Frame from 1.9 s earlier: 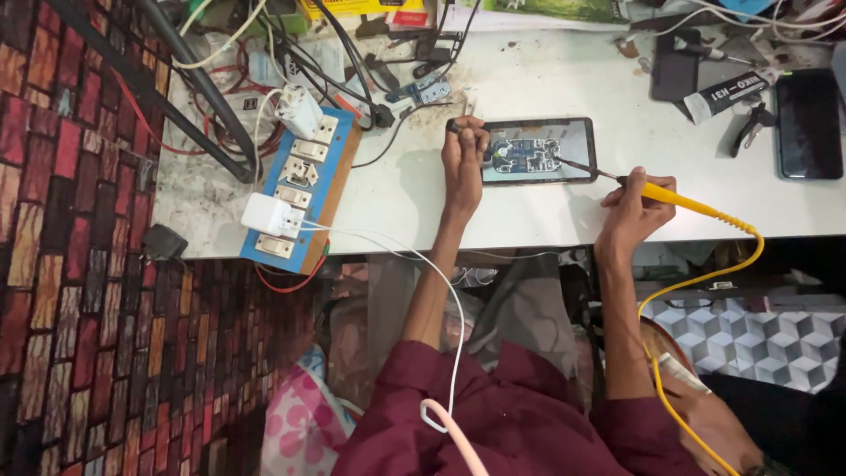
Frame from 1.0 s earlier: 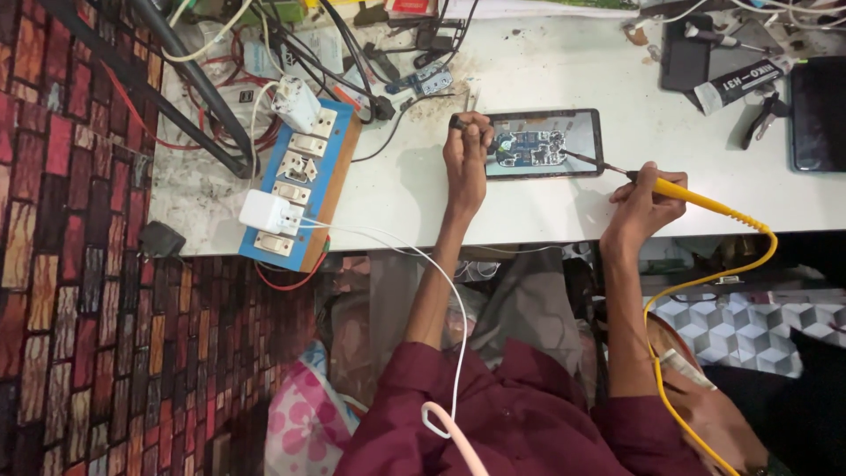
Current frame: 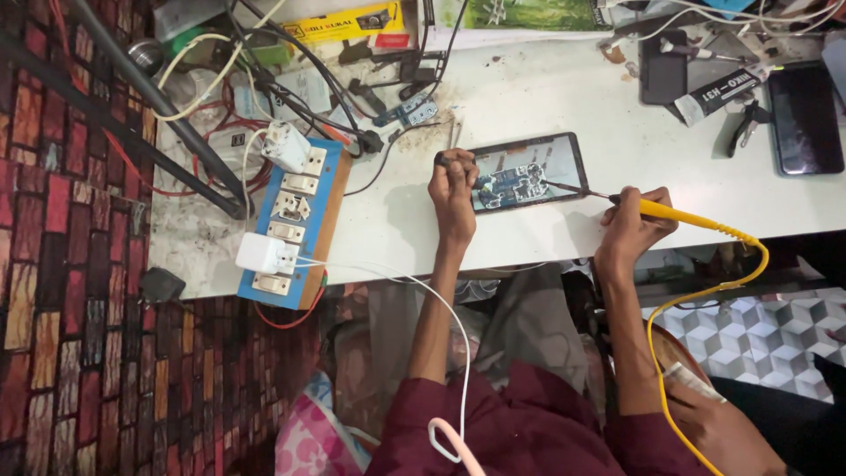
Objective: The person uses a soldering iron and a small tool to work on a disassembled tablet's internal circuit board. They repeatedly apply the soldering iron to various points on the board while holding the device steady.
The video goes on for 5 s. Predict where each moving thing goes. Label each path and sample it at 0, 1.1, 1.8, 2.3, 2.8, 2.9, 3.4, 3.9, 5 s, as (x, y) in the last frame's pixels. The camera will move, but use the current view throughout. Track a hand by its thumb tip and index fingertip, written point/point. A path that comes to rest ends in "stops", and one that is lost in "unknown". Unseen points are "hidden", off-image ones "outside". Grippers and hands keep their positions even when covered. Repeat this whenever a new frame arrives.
yellow soldering iron: (657, 210) (645, 218) (641, 228) (658, 215) (650, 228) (648, 231) (673, 207) (656, 217) (654, 227)
small black screwdriver: (452, 164) (434, 173) (446, 170) (445, 171) (451, 176) (450, 176) (458, 179) (455, 182) (454, 187)
left hand: (454, 160)/(471, 160) (433, 169)/(449, 164) (447, 169)/(463, 166) (446, 170)/(461, 168) (454, 175)/(469, 170) (454, 174)/(468, 169) (462, 178)/(476, 175) (458, 183)/(473, 179) (457, 187)/(474, 182)
right hand: (630, 187)/(636, 207) (620, 194)/(624, 215) (620, 201)/(623, 221) (637, 190)/(642, 207) (632, 202)/(637, 217) (632, 203)/(639, 218) (677, 188)/(664, 202) (638, 194)/(641, 213) (637, 202)/(641, 218)

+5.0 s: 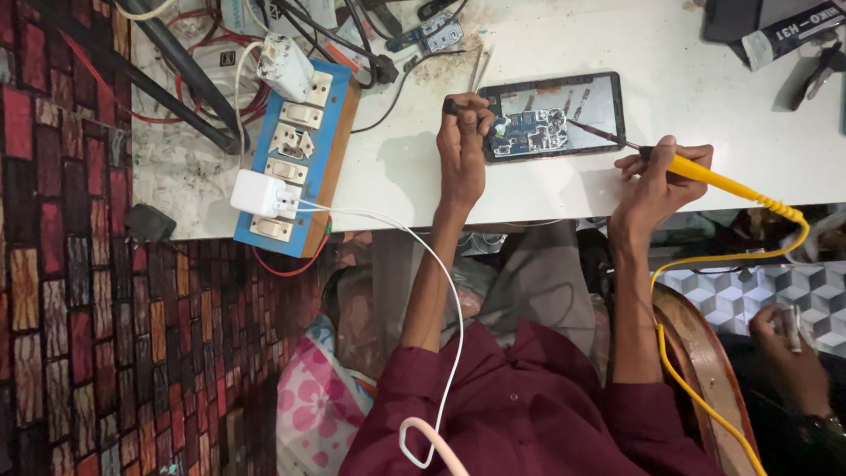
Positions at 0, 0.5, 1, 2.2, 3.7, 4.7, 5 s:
yellow soldering iron: (685, 167) (684, 165) (682, 157) (685, 145) (682, 138) (694, 141) (689, 136)
small black screwdriver: (463, 110) (461, 111) (459, 105) (457, 98) (473, 93) (482, 91) (485, 93)
left hand: (467, 109)/(485, 106) (464, 111)/(481, 107) (464, 107)/(480, 101) (461, 97)/(479, 93) (479, 91)/(498, 92) (491, 89)/(507, 84) (493, 90)/(509, 86)
right hand: (670, 137)/(670, 157) (665, 136)/(666, 155) (663, 127)/(662, 146) (672, 117)/(667, 137) (664, 110)/(665, 131) (679, 118)/(677, 132) (677, 114)/(675, 116)

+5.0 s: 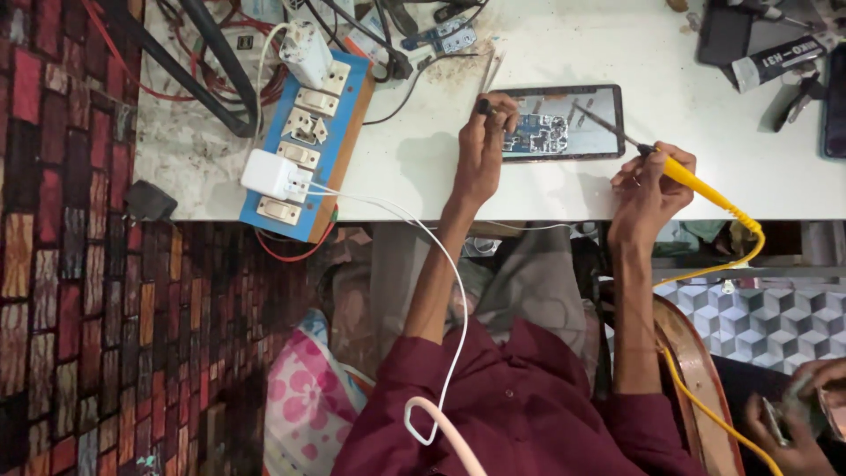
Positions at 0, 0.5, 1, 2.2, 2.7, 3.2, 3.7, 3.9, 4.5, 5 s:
yellow soldering iron: (671, 167) (646, 175) (645, 178) (648, 178) (648, 173) (651, 176) (657, 175) (655, 173) (656, 174) (650, 178)
right hand: (662, 146)/(660, 148) (621, 142)/(632, 160) (616, 153)/(636, 168) (620, 150)/(638, 166) (618, 148)/(635, 165) (622, 148)/(641, 171) (623, 149)/(646, 170) (625, 146)/(646, 166) (625, 147)/(648, 166) (618, 153)/(636, 173)

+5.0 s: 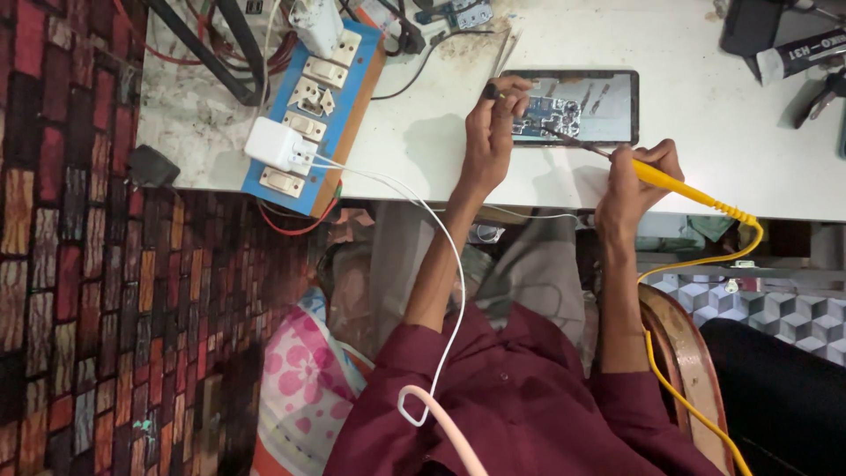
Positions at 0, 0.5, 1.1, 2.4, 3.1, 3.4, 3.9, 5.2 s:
yellow soldering iron: (652, 175) (654, 167) (650, 170) (647, 175) (646, 184) (643, 190) (646, 191) (638, 192)
small black screwdriver: (501, 95) (499, 94) (497, 95) (493, 107) (449, 114) (465, 111) stops
left hand: (510, 93)/(527, 89) (509, 93)/(524, 88) (508, 93)/(522, 90) (501, 105)/(514, 103) (443, 106)/(458, 106) (468, 105)/(481, 107) (470, 99)/(481, 104) (468, 98)/(479, 105)

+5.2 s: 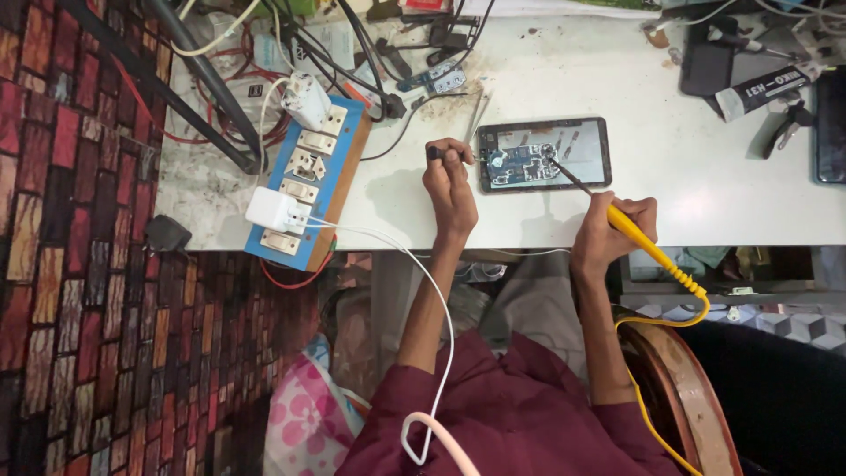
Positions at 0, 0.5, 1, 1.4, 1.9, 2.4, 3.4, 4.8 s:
yellow soldering iron: (625, 225) (624, 227) (622, 224) (622, 222) (623, 223) (626, 220) (654, 181) (639, 183)
small black screwdriver: (447, 155) (452, 153) (469, 144) (463, 144) (471, 136) (477, 127) (481, 127) (481, 133)
blue circuit board: (524, 164) (524, 164) (530, 163) (535, 161) (540, 157) stops
left hand: (449, 149)/(461, 153) (454, 150)/(468, 154) (477, 137)/(490, 143) (468, 139)/(480, 145) (477, 132)/(489, 142) (481, 121)/(497, 131) (488, 124)/(502, 134) (487, 130)/(500, 136)
right hand: (607, 193)/(618, 215) (608, 194)/(618, 216) (609, 189)/(615, 212) (610, 188)/(615, 213) (612, 188)/(618, 212) (613, 186)/(617, 209) (644, 160)/(635, 174) (609, 160)/(619, 173)

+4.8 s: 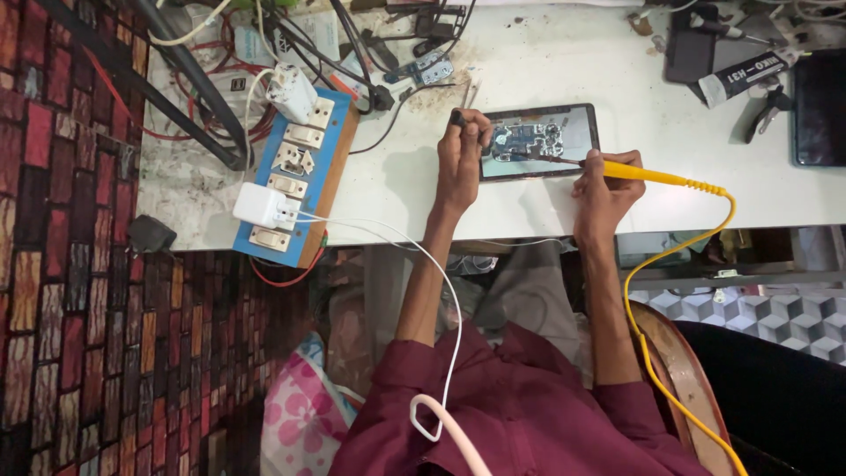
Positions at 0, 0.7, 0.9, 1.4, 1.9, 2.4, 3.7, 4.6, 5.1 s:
yellow soldering iron: (624, 172) (625, 172) (640, 181) (640, 183) (640, 185) (643, 190) (638, 184) (638, 167) (649, 178)
right hand: (595, 149)/(604, 163) (596, 151)/(609, 164) (614, 158)/(626, 171) (615, 159)/(626, 174) (614, 163)/(628, 178) (617, 167)/(630, 182) (606, 162)/(621, 174) (614, 144)/(620, 156) (623, 156)/(633, 167)

